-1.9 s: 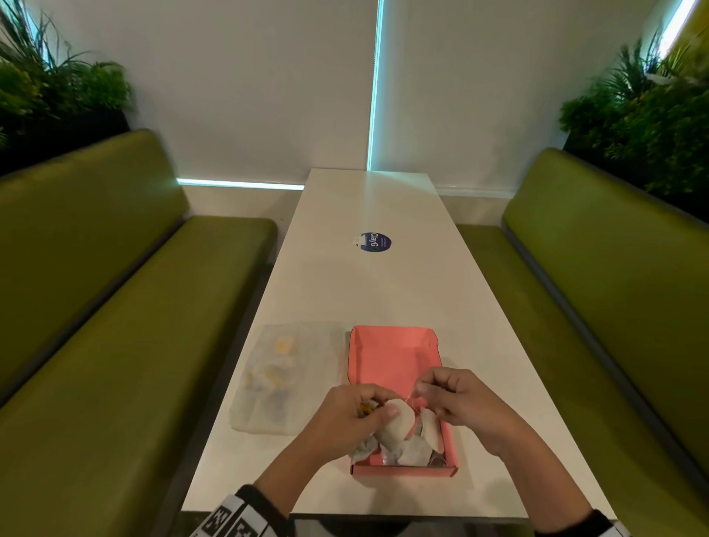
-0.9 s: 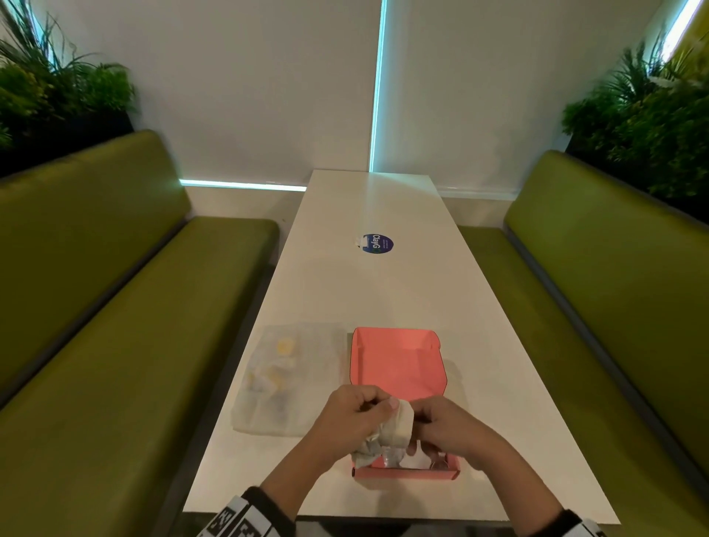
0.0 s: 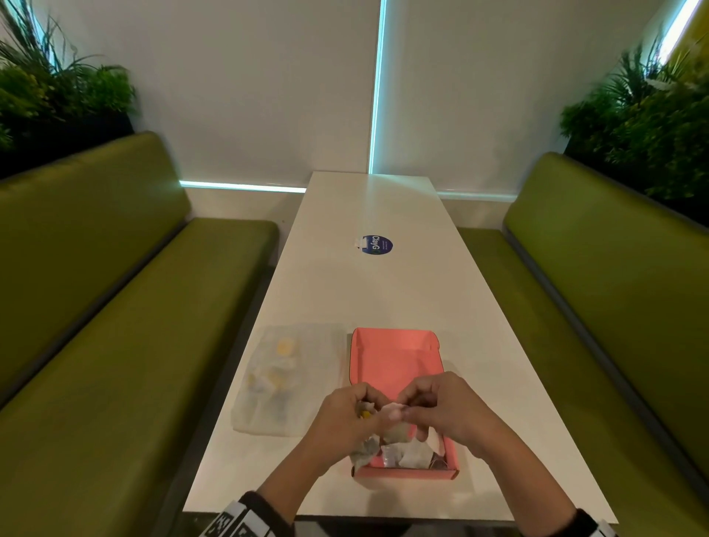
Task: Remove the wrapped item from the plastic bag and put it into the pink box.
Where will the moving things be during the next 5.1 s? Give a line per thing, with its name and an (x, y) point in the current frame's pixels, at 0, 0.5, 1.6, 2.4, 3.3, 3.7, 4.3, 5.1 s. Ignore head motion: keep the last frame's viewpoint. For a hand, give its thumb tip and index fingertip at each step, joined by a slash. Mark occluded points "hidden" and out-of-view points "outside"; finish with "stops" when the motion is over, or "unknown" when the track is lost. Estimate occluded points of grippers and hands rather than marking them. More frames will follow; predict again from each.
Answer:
white tea bag: (394, 423) (393, 414) (396, 426) (372, 439) (368, 432) (367, 432) (371, 447) (371, 447)
crumpled tea bag bundle with yellow tag: (364, 451) (362, 465) (360, 473) (333, 457) (337, 465) (338, 463) (342, 467) (336, 465)
left hand: (402, 409)/(392, 406) (408, 434)/(407, 430) (410, 448)/(407, 436) (361, 457)/(343, 408) (362, 462)/(349, 416) (363, 464)/(350, 416) (364, 461)/(348, 419) (357, 424)/(355, 426)
right hand: (397, 416)/(396, 410) (398, 396)/(398, 394) (402, 390)/(404, 400) (374, 430)/(377, 430) (367, 449)/(363, 457) (371, 448)/(362, 450) (398, 412)/(399, 405) (417, 379)/(422, 378)

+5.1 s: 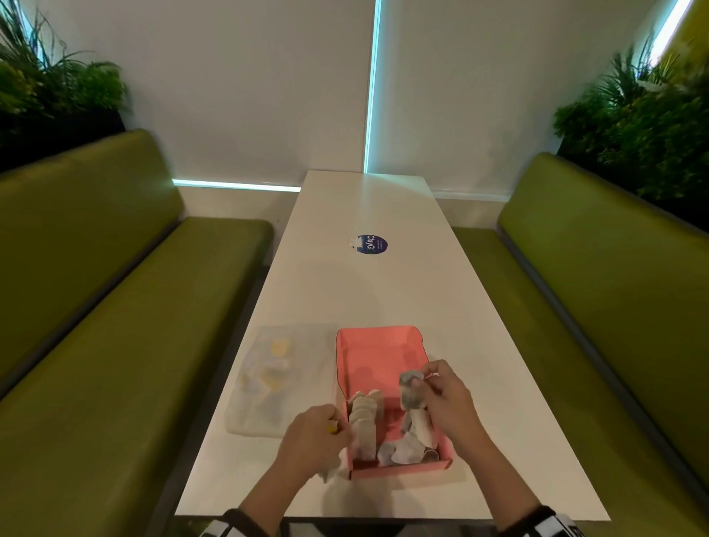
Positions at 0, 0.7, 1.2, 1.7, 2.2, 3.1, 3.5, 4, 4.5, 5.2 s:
white tea bag: (412, 390) (436, 358) (390, 408) (377, 410) (369, 392) (376, 404) (378, 399) (366, 445) stops
crumpled tea bag bundle with yellow tag: (330, 466) (351, 444) (357, 450) (348, 453) (345, 437) (352, 441) (350, 442) (337, 450) (340, 448) (341, 446)
left hand: (351, 424)/(349, 427) (372, 391)/(374, 390) (387, 402)/(386, 406) (372, 403)/(373, 406) (358, 392)/(368, 391) (367, 394)/(374, 397) (363, 394)/(369, 390) (361, 456)/(340, 409) (360, 458)/(347, 423) (359, 459)/(347, 424)
right hand: (412, 379)/(417, 378) (431, 360)/(437, 357) (392, 416)/(392, 394) (383, 398)/(378, 398) (380, 415)/(408, 324) (388, 384)/(383, 398) (379, 419)/(391, 415) (371, 453)/(364, 443) (355, 434)/(371, 413) (367, 445)/(357, 449)

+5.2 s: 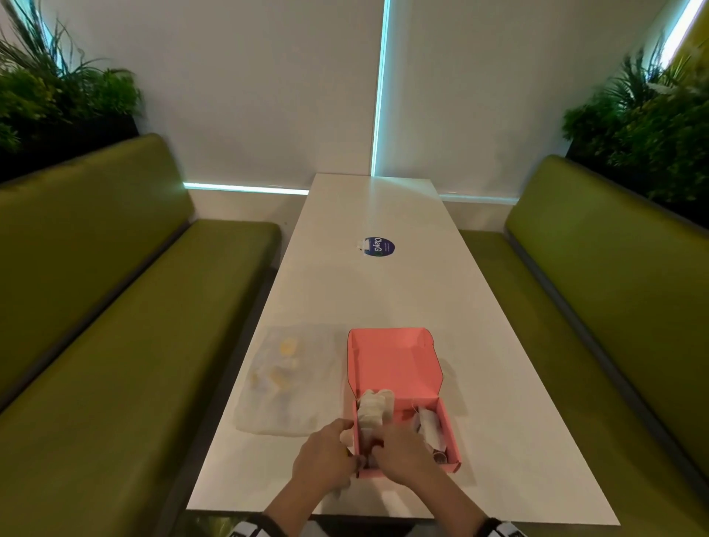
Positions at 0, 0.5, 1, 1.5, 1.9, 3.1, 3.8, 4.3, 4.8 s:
tea bag with yellow tag: hidden hidden hidden hidden hidden (407, 421) (454, 361) (413, 431) (409, 401)
crumpled tea bag bundle with yellow tag: (349, 445) (348, 445) (348, 446) (347, 448) (347, 448) (373, 456) (360, 439) (371, 458) (371, 456)
left hand: (366, 458)/(355, 423) (367, 460)/(355, 424) (367, 459)/(354, 424) (368, 457)/(354, 422) (368, 454)/(355, 424) (394, 403)/(392, 422) (368, 386)/(365, 404) (414, 418)/(417, 412) (396, 404)/(398, 397)
right hand: (375, 444)/(365, 449) (386, 419)/(381, 412) (388, 419)/(379, 411) (405, 420)/(395, 402) (394, 442)/(394, 438) (402, 408)/(407, 396) (442, 369)/(455, 379) (414, 420)/(424, 416) (419, 397)/(415, 390)

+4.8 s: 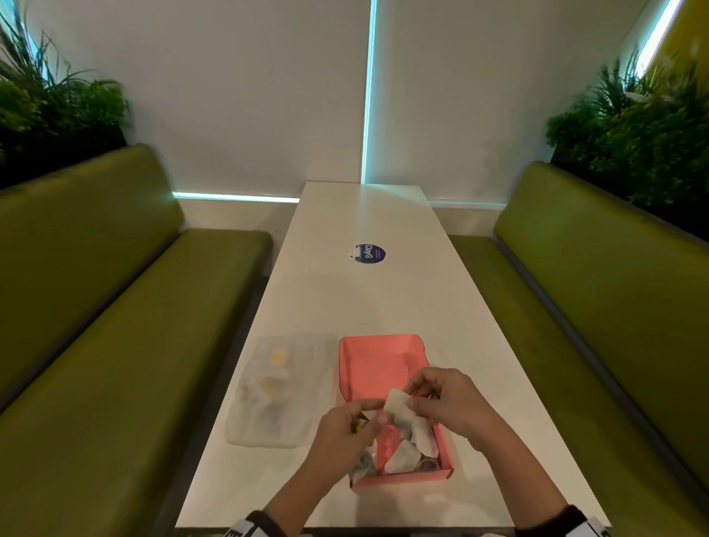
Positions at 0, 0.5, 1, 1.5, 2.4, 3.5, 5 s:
pink cardboard box: (384, 396) (384, 396) (389, 407) (394, 409) (396, 409) (385, 407) (388, 394)
tea bag with yellow tag: (400, 409) (388, 416) (387, 445) (380, 450) (365, 460) stops
crumpled tea bag bundle with yellow tag: (362, 465) (358, 462) (349, 441) hidden hidden (325, 503) (346, 400)
left hand: (387, 412)/(389, 405) (381, 410)/(387, 423) (365, 442)/(361, 404) (356, 443)/(354, 405) (351, 449)/(338, 419) (365, 463)/(341, 442) (376, 389)/(371, 381)
right hand: (410, 404)/(405, 398) (394, 405)/(391, 386) (379, 462)/(383, 450) (374, 459)/(372, 452) (365, 461)/(376, 477) (387, 412)/(385, 401) (379, 362)/(374, 366)

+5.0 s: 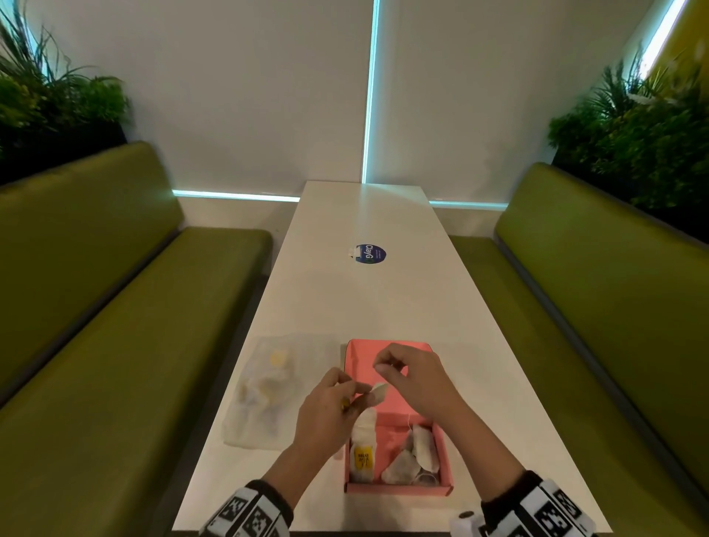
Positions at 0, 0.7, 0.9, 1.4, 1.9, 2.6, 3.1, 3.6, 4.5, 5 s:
white tea bag: (376, 395) (374, 384) (371, 386) (390, 411) (399, 403) (372, 411) (364, 411) (364, 409) (362, 421) (363, 409)
left hand: (377, 392)/(371, 383) (364, 378)/(369, 383) (361, 380)/(362, 378) (389, 409)/(391, 400) (360, 405)/(360, 391) (363, 417)/(366, 410) (364, 417)/(361, 412) (361, 419)/(366, 410) (363, 422)/(361, 420) (354, 403)/(344, 393)
right hand: (380, 364)/(375, 369) (380, 424)/(371, 430) (383, 419)/(375, 428) (383, 380)/(383, 418) (412, 401)/(411, 409) (387, 402)/(380, 410) (364, 404)/(367, 419) (360, 400)/(364, 401) (362, 419)/(368, 411) (389, 398)/(375, 396)

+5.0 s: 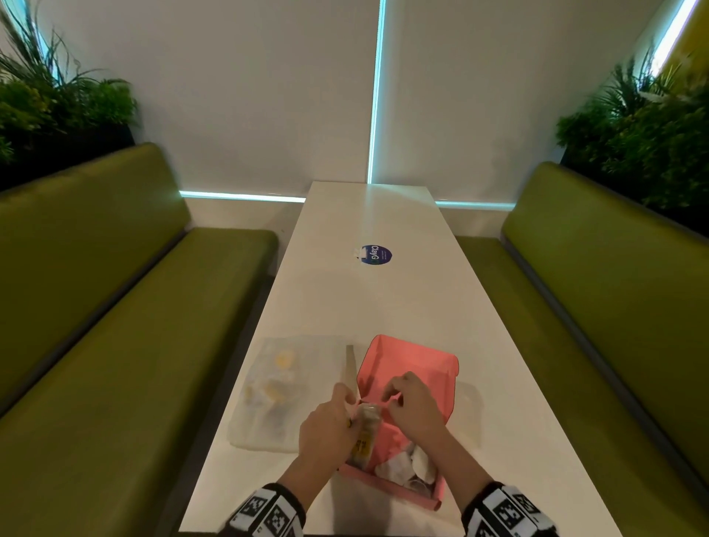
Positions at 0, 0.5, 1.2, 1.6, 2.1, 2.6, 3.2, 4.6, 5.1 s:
pink cardboard box: (391, 421) (392, 429) (390, 424) (391, 428) (400, 439) stops
white tea bag: (395, 468) (395, 468) (395, 468) (398, 485) (399, 419) (407, 401) (390, 395) (399, 421) (394, 422)
crumpled tea bag bundle with yellow tag: hidden hidden (334, 445) (334, 447) (362, 416) (352, 404) (361, 399) (342, 456) (339, 458)
left hand: (361, 406)/(350, 395) (354, 415)/(343, 410) (347, 446)/(340, 423) (348, 450)/(342, 425) (385, 406)/(379, 414) (379, 390)/(379, 372) (387, 382)/(392, 382) (394, 404)/(390, 413) (386, 405)/(384, 417)
right hand: (395, 401)/(382, 399) (384, 404)/(372, 403) (398, 426)/(387, 424) (403, 462)/(396, 459) (390, 419)/(392, 391) (400, 392)/(413, 396) (397, 409)/(383, 384) (394, 420)/(394, 419) (412, 384)/(415, 394)

